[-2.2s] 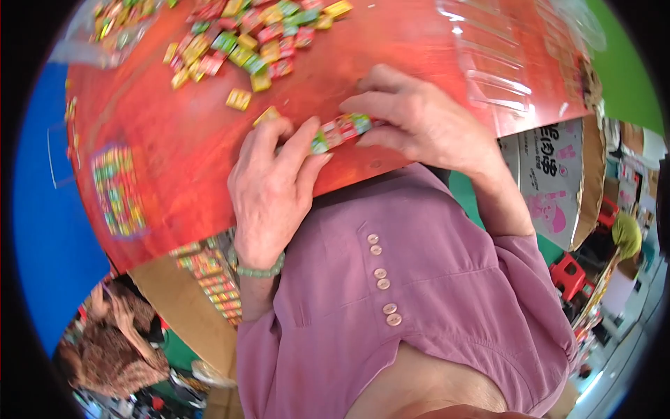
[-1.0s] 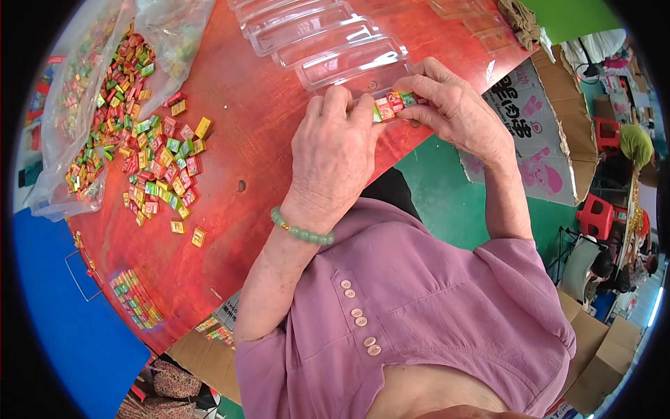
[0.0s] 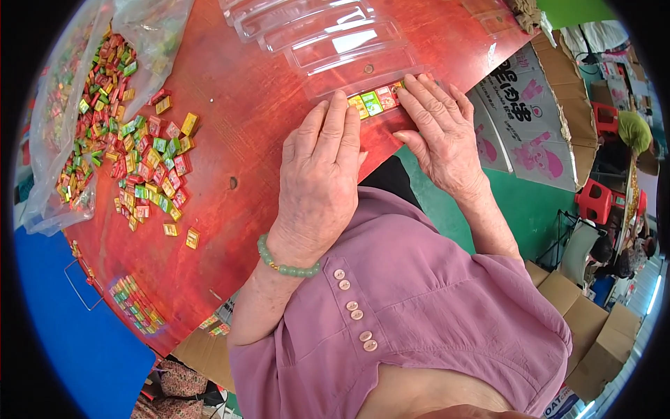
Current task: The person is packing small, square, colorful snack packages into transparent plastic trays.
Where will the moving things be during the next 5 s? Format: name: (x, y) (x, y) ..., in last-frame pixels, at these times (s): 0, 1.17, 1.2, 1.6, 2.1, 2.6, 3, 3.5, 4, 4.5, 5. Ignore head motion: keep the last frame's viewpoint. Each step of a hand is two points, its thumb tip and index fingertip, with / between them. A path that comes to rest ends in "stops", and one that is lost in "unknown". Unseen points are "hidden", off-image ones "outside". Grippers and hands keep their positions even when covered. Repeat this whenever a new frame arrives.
row of colorful snack packs: (375, 102) (353, 134) (346, 139) (257, 215) (167, 280) (152, 285) stops
clear plastic tray: (375, 102) (346, 139) (339, 145) (250, 222) (166, 281) (152, 285) stops
left hand: (358, 157)/(351, 111) (352, 184)/(338, 140) (350, 185)/(336, 144) (278, 238)/(259, 219) (189, 297)/(179, 294) (200, 240)/(164, 228) (239, 238)/(212, 216) (237, 234)/(213, 233) (206, 241)/(185, 221) (213, 229)/(193, 216) (185, 208)/(166, 188)
right hand: (393, 135)/(397, 91) (367, 175)/(365, 121) (367, 178)/(363, 126) (321, 241)/(284, 207) (274, 231)/(249, 209) (215, 211)/(183, 209) (256, 207)/(223, 202) (241, 197)/(222, 181) (234, 201)/(211, 178) (232, 205)/(211, 191) (232, 205)/(212, 193)

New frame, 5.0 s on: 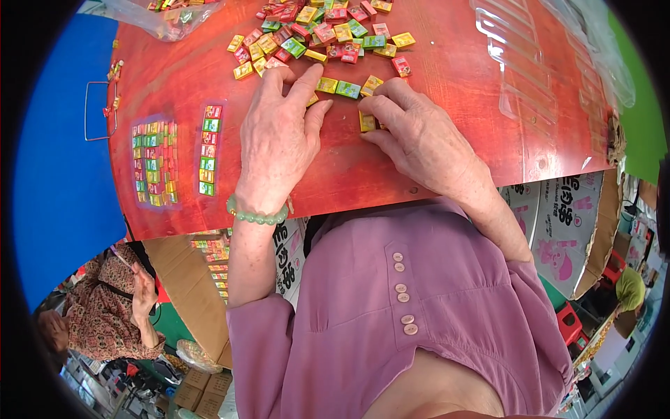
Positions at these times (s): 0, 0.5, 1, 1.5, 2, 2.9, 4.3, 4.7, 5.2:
row of colorful snack packs: hidden hidden hidden hidden (345, 147) (343, 145) (357, 131) stops
left hand: (315, 100)/(315, 69) (321, 117)/(319, 97) (347, 150)/(346, 128) (332, 159)/(343, 134) (326, 164)/(317, 126) (285, 108)/(276, 82) (343, 154)/(342, 112) (335, 166)/(320, 125) (342, 158)/(340, 123)
right hand: (373, 132)/(369, 108) (386, 106)/(382, 82) (368, 118)/(363, 90) (369, 118)/(362, 95) (377, 145)/(361, 121) (354, 157)/(343, 124) (384, 155)/(380, 109) (391, 146)/(380, 101) (385, 137)/(376, 111)

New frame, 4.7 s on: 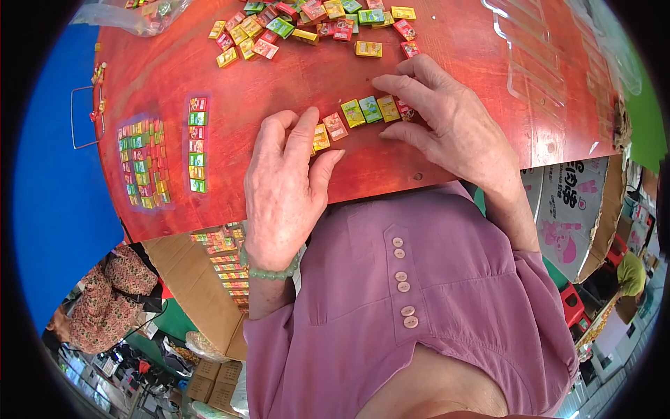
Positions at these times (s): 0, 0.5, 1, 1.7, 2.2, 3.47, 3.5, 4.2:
row of colorful snack packs: (353, 113) (353, 114) (356, 122) (510, 109) (542, 97) (498, 109) (494, 110) (278, 122)
clear plastic tray: hidden hidden hidden (549, 98) (549, 98) (504, 110) (499, 111) (277, 122)
left hand: (331, 153)/(313, 110) (338, 144)/(335, 107) (339, 148)/(330, 111) (462, 110)/(475, 89) (518, 98)/(523, 82) (450, 159)/(465, 106) (444, 160)/(458, 107) (301, 135)/(276, 99)
right hand: (392, 129)/(378, 82) (384, 119)/(373, 92) (376, 133)/(367, 101) (493, 120)/(504, 92) (530, 109)/(539, 89) (492, 155)/(515, 120) (488, 156)/(511, 120) (394, 169)/(382, 133)

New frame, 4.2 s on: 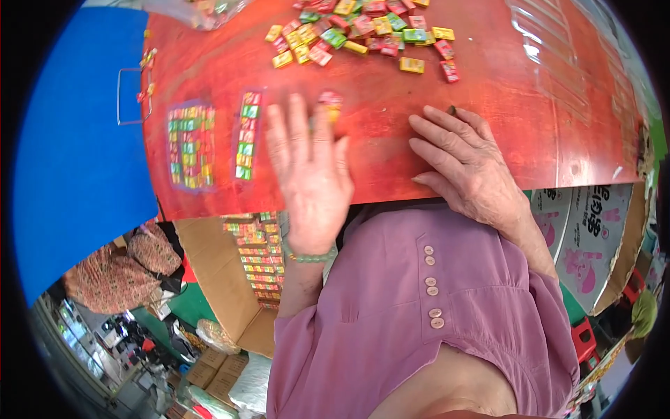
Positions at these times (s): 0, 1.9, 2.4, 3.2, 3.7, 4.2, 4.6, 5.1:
row of colorful snack packs: (322, 124) (254, 130) stops
clear plastic tray: (322, 124) (254, 130) stops
left hand: (341, 139)/(321, 104) (408, 141)/(412, 105) (413, 143)/(413, 105) (419, 134)/(428, 105) (432, 140)/(429, 119) (381, 137)/(373, 113) (370, 113)/(362, 86) (389, 113)/(384, 87)
right hand: (425, 178)/(416, 143) (470, 119)/(461, 91) (450, 106)/(445, 77) (461, 140)/(449, 107) (458, 133)/(454, 107) (449, 112)/(446, 89) (438, 86)/(424, 63) (425, 104)/(410, 78)

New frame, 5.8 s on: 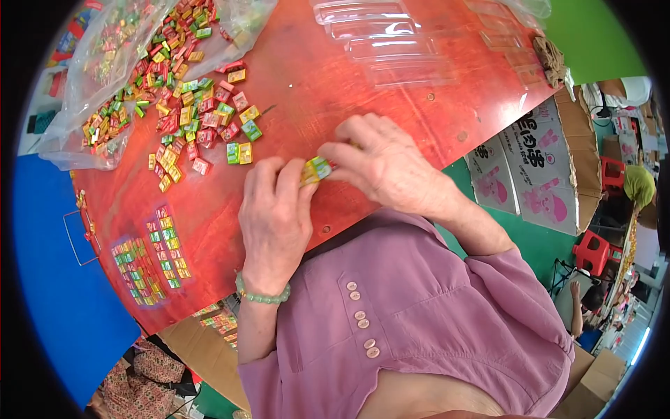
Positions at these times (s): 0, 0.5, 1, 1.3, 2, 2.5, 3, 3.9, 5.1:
row of colorful snack packs: (317, 169) (408, 71) (409, 69) (407, 69) (406, 70) (363, 133) (215, 226) (175, 240) (184, 250)
clear plastic tray: (408, 73) (408, 73) (413, 61) (411, 65) (407, 67) (354, 138) (213, 228) (175, 240) (184, 250)
left hand: (307, 185)/(301, 162) (394, 82)/(391, 65) (396, 84)/(386, 66) (392, 106)/(387, 73) (392, 122)/(385, 78) (366, 166)/(352, 125) (246, 233)/(214, 217) (204, 231)/(165, 221) (288, 202)/(255, 164)
right hand: (335, 181)/(326, 155) (415, 82)/(414, 59) (420, 85)/(422, 52) (427, 100)/(432, 67) (418, 113)/(433, 64) (384, 175)/(381, 111) (323, 231)/(289, 180) (270, 174)/(234, 135) (324, 165)/(302, 132)

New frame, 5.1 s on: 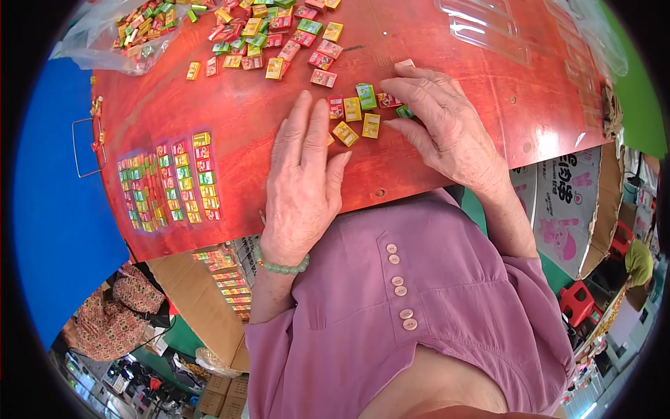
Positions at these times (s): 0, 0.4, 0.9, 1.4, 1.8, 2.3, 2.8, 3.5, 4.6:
row of colorful snack packs: (353, 108) (353, 108) (353, 108) (353, 108) (353, 108) (353, 105) (357, 101) (356, 102) (376, 106)
left hand: (343, 153)/(322, 101) (329, 156)/(318, 122) (359, 147)/(339, 114) (339, 144)/(334, 112) (315, 134)/(308, 101) (329, 122)/(321, 88) (346, 118)/(339, 91) (338, 130)/(334, 95) (351, 124)/(350, 98)
right hand: (394, 125)/(385, 84) (407, 123)/(412, 98) (399, 125)/(399, 104) (395, 114)/(396, 81) (385, 105)/(392, 75) (393, 101)/(382, 73) (379, 102)/(371, 71) (372, 111)/(367, 83) (392, 122)/(384, 75)

